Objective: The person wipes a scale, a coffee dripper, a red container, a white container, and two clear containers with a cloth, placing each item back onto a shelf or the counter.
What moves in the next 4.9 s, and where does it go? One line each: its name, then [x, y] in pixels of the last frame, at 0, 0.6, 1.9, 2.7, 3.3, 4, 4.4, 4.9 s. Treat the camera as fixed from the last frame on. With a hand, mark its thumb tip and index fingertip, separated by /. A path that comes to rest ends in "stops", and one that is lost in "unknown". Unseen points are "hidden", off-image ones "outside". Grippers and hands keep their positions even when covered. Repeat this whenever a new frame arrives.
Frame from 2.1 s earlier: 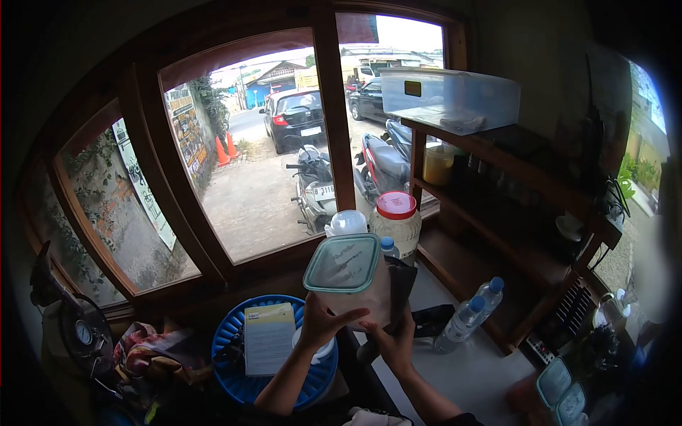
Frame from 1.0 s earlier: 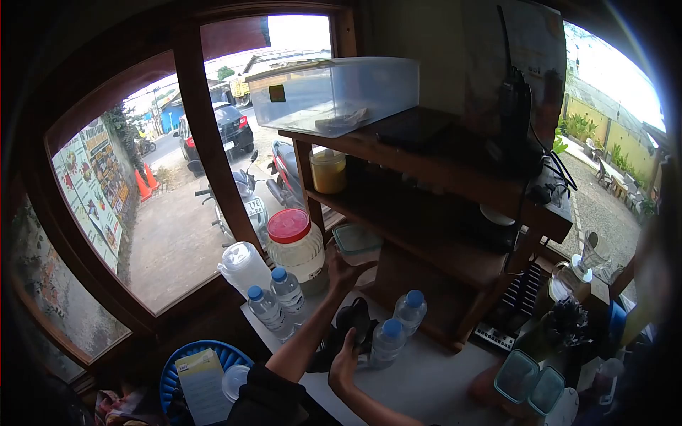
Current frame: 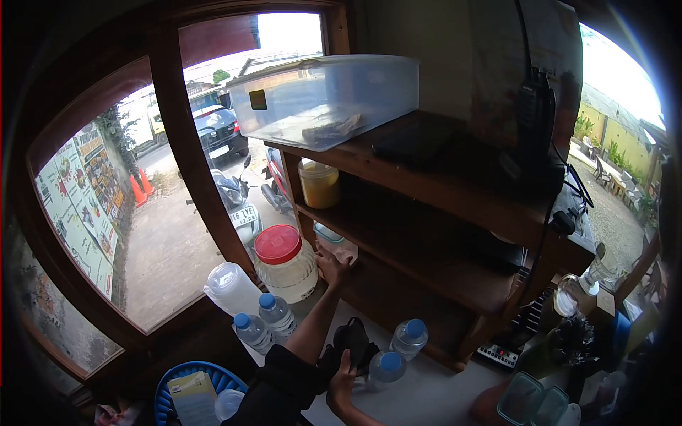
dark grey cloth: [351, 342] [337, 347] [544, 411] [494, 414] outside outside outside [524, 425]
clear teal-lidded container with red powder: [510, 400] [510, 400] [507, 397] [441, 406] [425, 407] stops
clear teal-lidded container with tan powder: [547, 409] [547, 409] hidden hidden [479, 411] stops
round white-lidded container labeled Lychee: [570, 416] [570, 416] [570, 416] [570, 416] [570, 416] outside [537, 416] [516, 415]
left hand: [350, 259]/[314, 242] [362, 265]/[329, 256] [497, 421]/[534, 373] outside/[454, 394] outside [571, 410]/[566, 412] [549, 405]/[533, 388] outside/[525, 407]
right hand: [348, 349]/[338, 353] [336, 357]/[333, 358] [568, 401]/[571, 399] [519, 399]/[513, 390] outside/[542, 421] outside/[553, 418] outside/[556, 425] [552, 425]/[545, 415]

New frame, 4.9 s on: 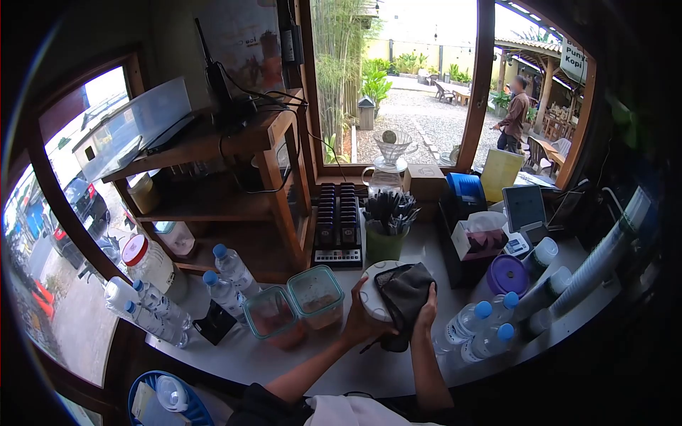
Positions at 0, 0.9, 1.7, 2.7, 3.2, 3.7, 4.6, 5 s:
dark grey cloth: [404, 298] [348, 293] [199, 350] [198, 348] [195, 335] [191, 346] [204, 363] [199, 366]
round white-lidded container labeled Lychee: [382, 292] [210, 354] [211, 372] [209, 376] [200, 363] [200, 370] [212, 344] [219, 345]
left hand: [399, 332]/[364, 276] [257, 387]/[184, 346] [245, 376]/[196, 365] [246, 377]/[200, 358] [242, 377]/[189, 357] [240, 374]/[193, 356] [244, 370]/[211, 355] [248, 374]/[215, 357]
right hand: [436, 285]/[423, 282] [385, 278]/[375, 253] [210, 372]/[190, 358] [190, 376]/[183, 366] [199, 341]/[199, 328] [196, 369]/[184, 350] [225, 390]/[199, 383] [220, 397]/[194, 388]

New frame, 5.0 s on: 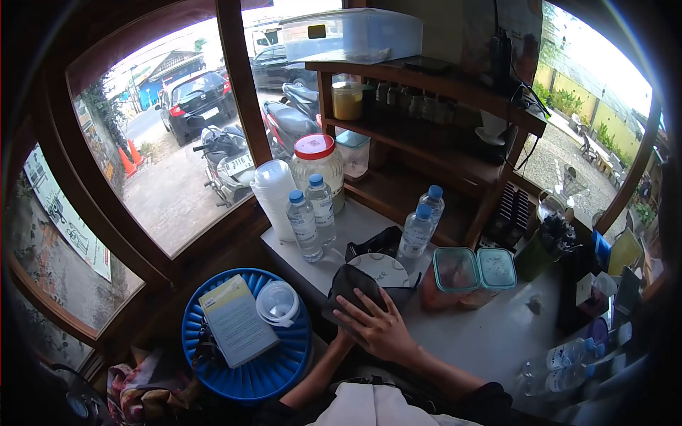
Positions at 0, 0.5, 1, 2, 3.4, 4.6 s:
dark grey cloth: [357, 292] [390, 285] [403, 295] [411, 313] [413, 290] [421, 314]
round white-lidded container labeled Lychee: [378, 279] [368, 286] [350, 280] [344, 301] [348, 272] [339, 289]
left hand: [376, 318]/[356, 288] [385, 311]/[338, 277] [367, 321]/[309, 262] [336, 332]/[306, 276] [333, 338]/[317, 287] [306, 309]/[303, 269]
right hand: [357, 332]/[337, 313] [401, 288]/[395, 274] [391, 319]/[387, 310] [392, 275]/[376, 267] [422, 280]/[418, 266] [393, 296]/[396, 268]

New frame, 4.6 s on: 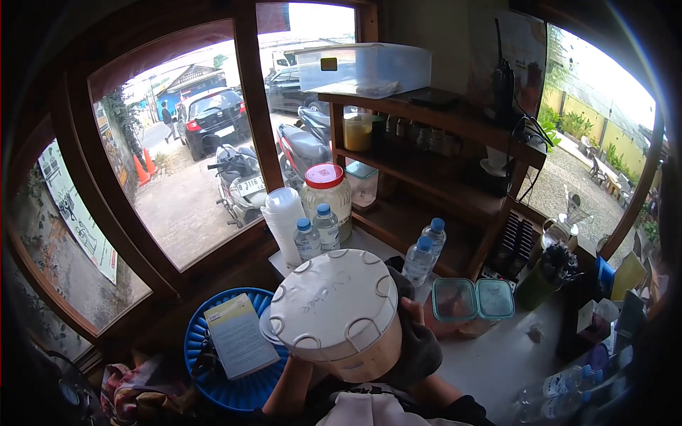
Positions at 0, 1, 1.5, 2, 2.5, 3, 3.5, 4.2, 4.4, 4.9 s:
dark grey cloth: [413, 341] [405, 329] [398, 350] [390, 353] [387, 313] [397, 303] [427, 300] [373, 260] [354, 348] [388, 278]
round white-lidded container labeled Lychee: [338, 313] [343, 300] [331, 293] [339, 286] [317, 277] [336, 294] [355, 278] [322, 284] [325, 274] [314, 279]
left hand: [305, 329]/[306, 292] [329, 348]/[326, 305] [334, 343]/[333, 301] [325, 343]/[329, 300] [320, 344]/[323, 301] [313, 346]/[326, 300] [359, 332]/[334, 282] [320, 348]/[313, 297] [350, 334]/[319, 296] [335, 333]/[307, 291]
right hand: [387, 323]/[392, 296] [404, 316]/[397, 300] [367, 327]/[373, 299] [418, 289]/[371, 279] [378, 320]/[353, 315] [405, 287]/[375, 283] [392, 329]/[409, 299] [381, 274]/[373, 262] [362, 298]/[341, 297] [415, 275]/[386, 263]

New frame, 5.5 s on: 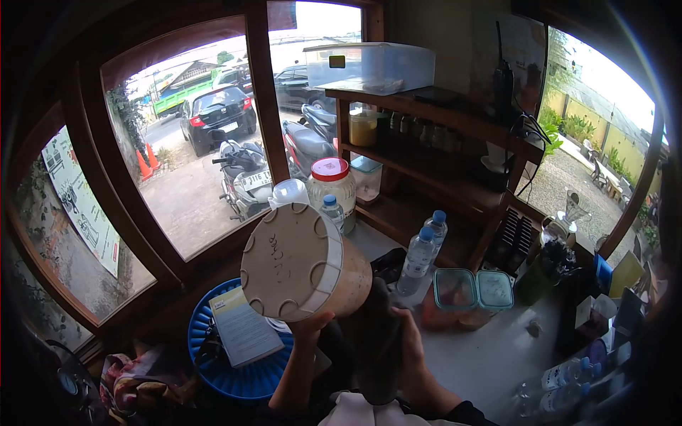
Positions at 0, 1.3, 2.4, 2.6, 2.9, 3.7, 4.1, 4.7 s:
dark grey cloth: [377, 335] [405, 272] [392, 251] [394, 247] [393, 248] [389, 258] [387, 246] [461, 270]
round white-lidded container labeled Lychee: [303, 265] [372, 208] [403, 195] [405, 194] [406, 199] [400, 199] [405, 199] [412, 197]
left hand: [329, 315]/[290, 280] [387, 240]/[342, 210] [416, 204]/[388, 183] [420, 206]/[392, 184] [417, 210]/[392, 185] [417, 203]/[408, 188] [417, 190]/[412, 191] [433, 199]/[441, 187]
right hand: [399, 305]/[375, 302] [400, 271]/[394, 263] [384, 249]/[384, 253] [387, 247]/[386, 253] [387, 248]/[383, 254] [383, 254]/[385, 259] [385, 244]/[386, 242] [462, 272]/[467, 256]

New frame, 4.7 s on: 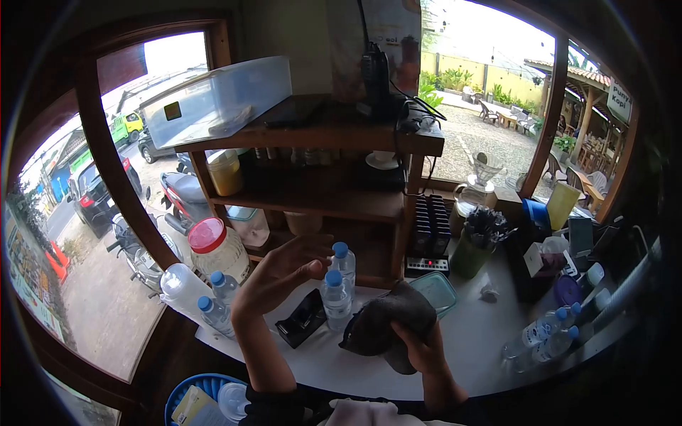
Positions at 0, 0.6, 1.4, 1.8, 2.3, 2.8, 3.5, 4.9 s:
dark grey cloth: [389, 323] [519, 308] [588, 311] [574, 304] [610, 268] [583, 301] [493, 325] [480, 316]
round purple-lidded container: [566, 292] [566, 292] [570, 294] [564, 292] [591, 244] [524, 292] [457, 324] [452, 344]
left hand: [322, 266]/[328, 237] [496, 280]/[498, 268] [554, 306]/[575, 277] [564, 308]/[575, 270] [590, 274]/[591, 229] [541, 330]/[529, 275] [470, 366]/[447, 317] [473, 366]/[453, 316]
right hand: [391, 325]/[389, 304] [521, 312]/[517, 315] [607, 290]/[600, 291] [581, 296]/[577, 297] [621, 253]/[614, 248] [593, 290]/[593, 277] [476, 370]/[467, 347] [479, 327]/[475, 317]

